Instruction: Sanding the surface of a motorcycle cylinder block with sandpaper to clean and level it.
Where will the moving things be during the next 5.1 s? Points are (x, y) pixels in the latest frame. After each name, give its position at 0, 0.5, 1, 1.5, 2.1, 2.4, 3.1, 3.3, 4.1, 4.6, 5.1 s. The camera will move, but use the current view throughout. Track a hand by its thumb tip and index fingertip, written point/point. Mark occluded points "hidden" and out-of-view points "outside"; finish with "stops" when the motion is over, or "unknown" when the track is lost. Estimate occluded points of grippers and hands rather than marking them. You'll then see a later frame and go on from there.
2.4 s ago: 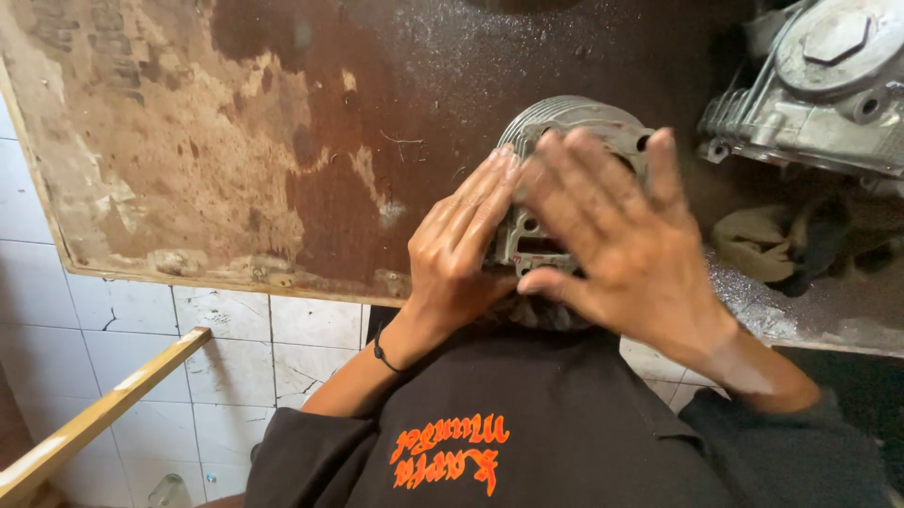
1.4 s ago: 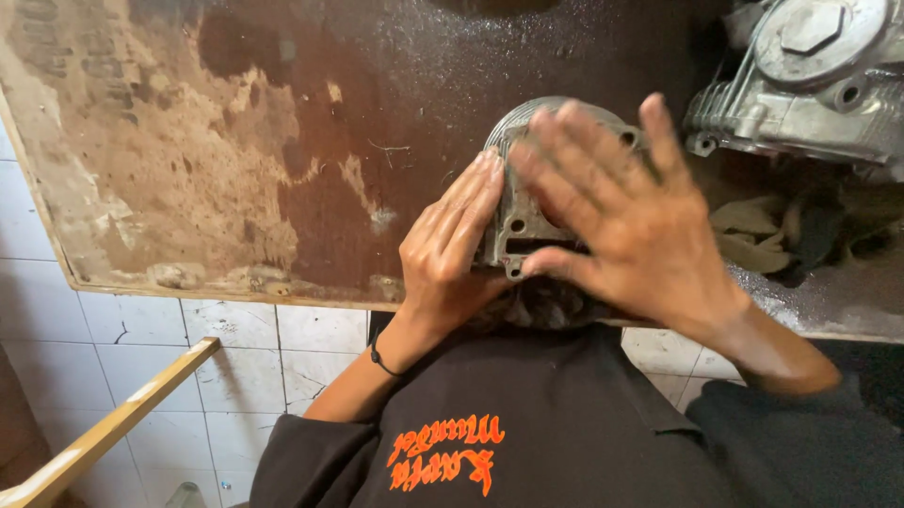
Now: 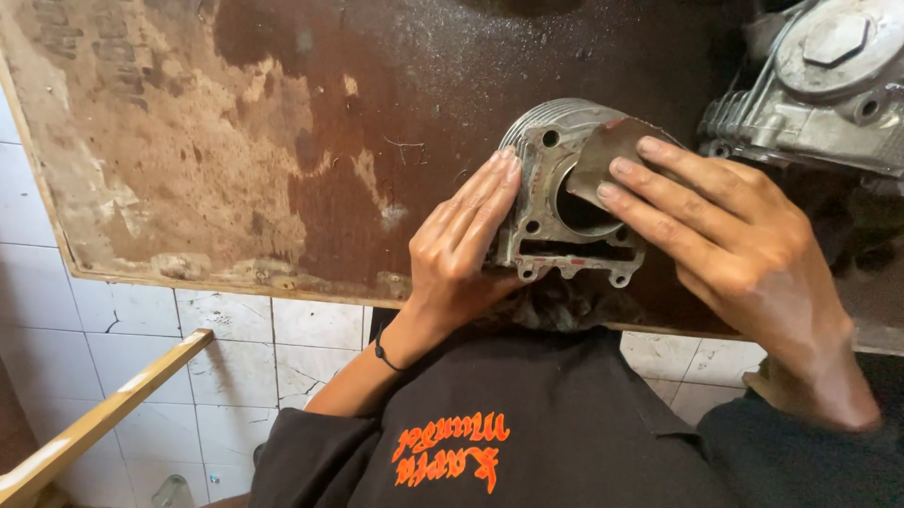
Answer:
finned metal cylinder block: (576, 192) (589, 195) (594, 204) (601, 217) (608, 227) (600, 218) (594, 206) (596, 208) (590, 211) stops
folded piece of sandpaper: (605, 158) (602, 191) (625, 225) (605, 202) (616, 208) (618, 212) (624, 223) (615, 215) (611, 213) (608, 212) (631, 219)
left hand: (543, 243)/(513, 164) (569, 304)/(563, 197) (593, 295)/(573, 229) (566, 291)/(613, 154) (601, 300)/(678, 145) (586, 252)/(712, 169) (567, 246)/(665, 186) (569, 261)/(667, 186) (559, 258)/(660, 192) (563, 268)/(657, 190) (562, 271)/(665, 190)
right hand: (651, 232)/(610, 194) (605, 252)/(582, 222) (672, 258)/(646, 214) (629, 251)/(653, 212) (662, 266)/(657, 244) (612, 286)/(640, 259) (589, 285)/(603, 237) (532, 306)/(599, 246) (536, 297)/(616, 268) (583, 315)/(612, 251) (600, 342)/(639, 236)

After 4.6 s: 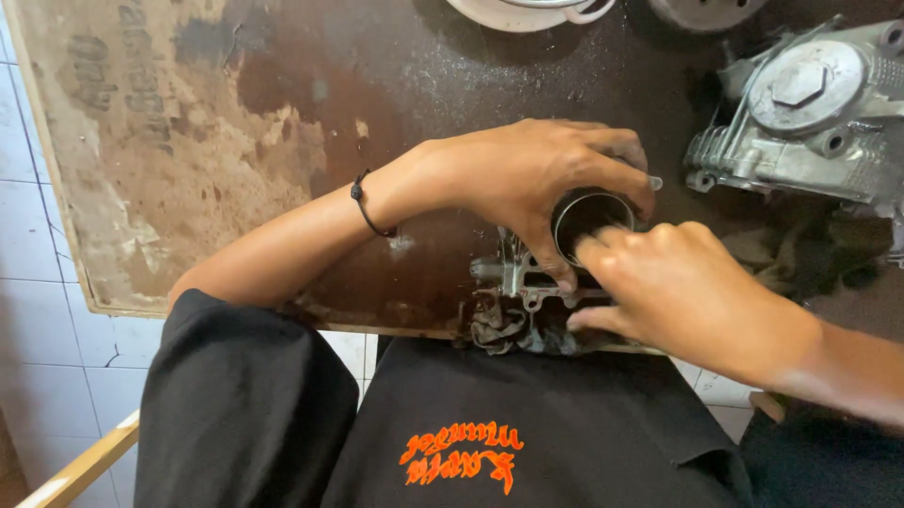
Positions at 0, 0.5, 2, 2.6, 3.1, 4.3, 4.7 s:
folded piece of sandpaper: (600, 231) (621, 237) (622, 245) (606, 253) (599, 249) (615, 268) (616, 245)
left hand: (561, 283)/(642, 210) (561, 285)/(649, 210) (553, 292)/(636, 217) (543, 267)/(641, 212) (538, 267)/(637, 211) (560, 290)/(636, 218) (560, 285)/(634, 210)
right hand: (582, 327)/(605, 267) (599, 352)/(629, 253) (593, 337)/(595, 264) (557, 288)/(578, 257) (552, 269)/(566, 246) (552, 354)/(593, 263) (577, 350)/(619, 275)

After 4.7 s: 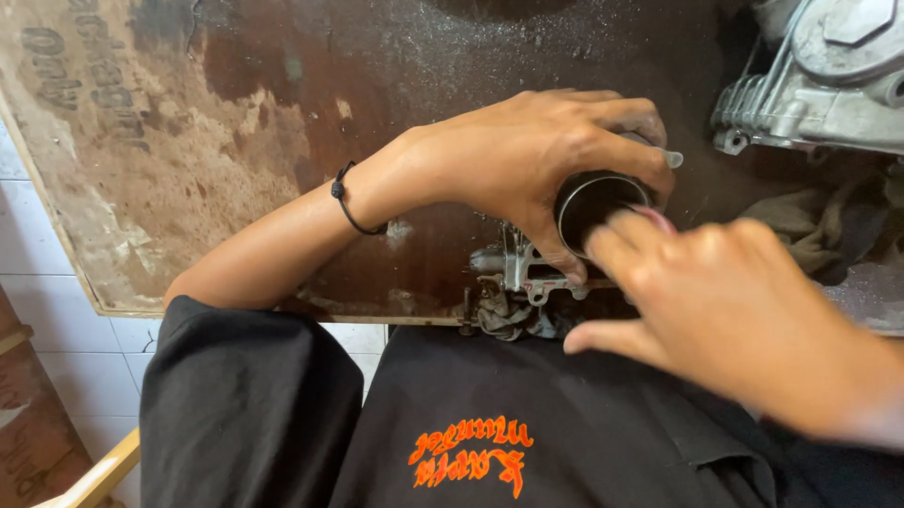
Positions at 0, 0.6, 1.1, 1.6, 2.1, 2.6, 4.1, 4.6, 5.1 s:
folded piece of sandpaper: (636, 226) (628, 249) (622, 232) (617, 231) (611, 228) (620, 251) (571, 245) (567, 249) hidden
left hand: (569, 276)/(655, 189) (562, 279)/(649, 191) (564, 281)/(654, 200) (558, 282)/(644, 199) (556, 278)/(646, 199) (563, 271)/(647, 195) (556, 262)/(645, 191) (555, 269)/(649, 204) (560, 237)/(650, 163)
right hand: (590, 344)/(639, 260) (565, 372)/(616, 248) (559, 348)/(614, 271) (564, 339)/(602, 264) (566, 340)/(615, 272) (583, 360)/(604, 247) (565, 286)/(567, 235) (484, 386)/(570, 251) (490, 313)/(507, 185)

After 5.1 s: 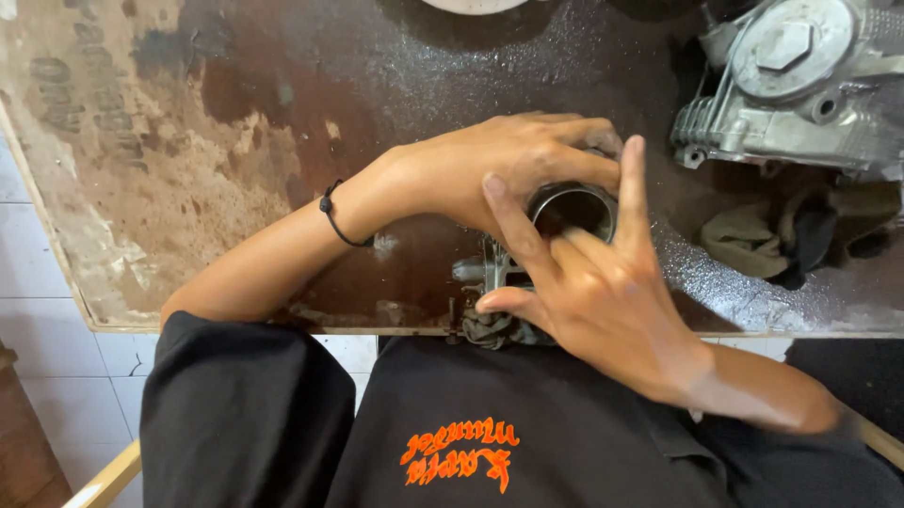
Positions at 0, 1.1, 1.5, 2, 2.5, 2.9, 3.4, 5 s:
finned metal cylinder block: (564, 226) (601, 192) (608, 197) (601, 185) (607, 191) (600, 184) (608, 182) (608, 182)
left hand: (546, 241)/(626, 171) (588, 201)/(589, 136) (558, 210)/(591, 146) (586, 216)/(537, 145) (580, 232)/(546, 145) (562, 208)/(530, 155) (644, 239)/(626, 167) (477, 141)/(448, 81)
right hand: (482, 312)/(496, 190) (495, 319)/(540, 148) (499, 345)/(556, 161) (493, 339)/(563, 152) (501, 339)/(582, 152) (496, 294)/(542, 131) (800, 187)/(687, 25) unknown

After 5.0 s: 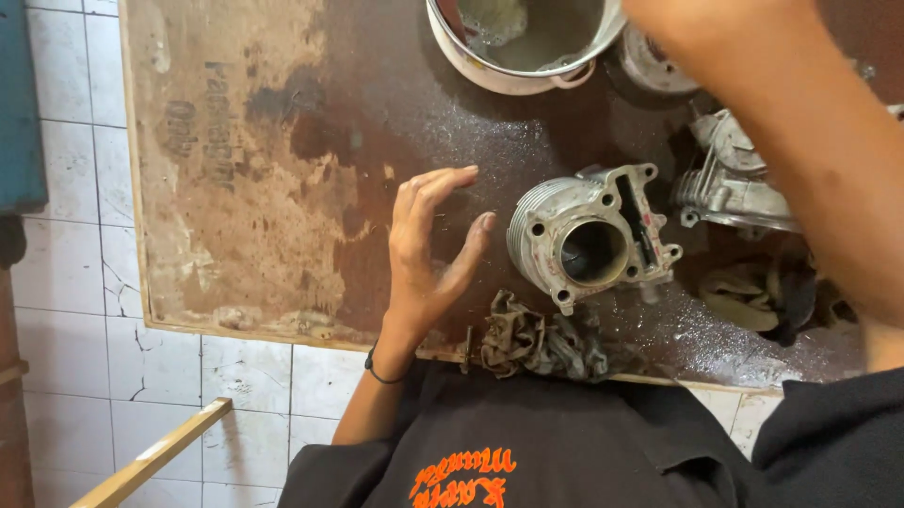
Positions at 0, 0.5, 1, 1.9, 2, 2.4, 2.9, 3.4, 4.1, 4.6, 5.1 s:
finned metal cylinder block: (588, 237) (588, 237) (588, 237) (588, 237) (588, 237) (588, 237) (601, 253) (591, 253) (586, 247) stops
folded piece of sandpaper: hidden hidden hidden (629, 232) (609, 232) (639, 272) (573, 302) (577, 309) (565, 295) (568, 303) (577, 309)
left hand: (488, 215)/(470, 173) (486, 226)/(468, 182) (490, 231)/(473, 190) (571, 229)/(582, 206) (558, 234)/(564, 215) (575, 270)/(570, 259) (551, 332)/(592, 204) (589, 310)/(573, 200) (565, 281)/(560, 205) (572, 293)/(557, 208) (575, 287)/(556, 207)

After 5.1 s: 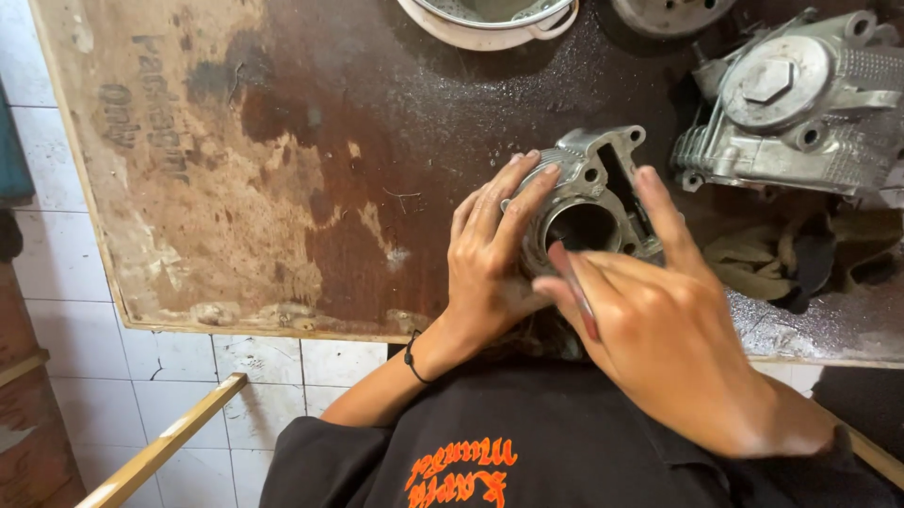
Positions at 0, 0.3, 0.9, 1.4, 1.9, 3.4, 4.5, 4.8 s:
folded piece of sandpaper: (572, 285) (562, 265) (560, 269) (559, 269) (571, 295) (579, 230) (579, 256) (575, 259)
left hand: (572, 257)/(549, 167) (561, 244)/(546, 169) (563, 254)/(547, 173) (568, 255)/(544, 172) (567, 255)/(545, 175) (581, 260)/(544, 177) (515, 267)/(590, 159) (525, 271)/(594, 150)
right hand: (537, 278)/(573, 276) (531, 256)/(557, 264) (530, 262)/(552, 259) (530, 262)/(557, 272) (518, 302)/(571, 277) (592, 260)/(604, 250) (623, 267)/(590, 230) (545, 281)/(575, 246)

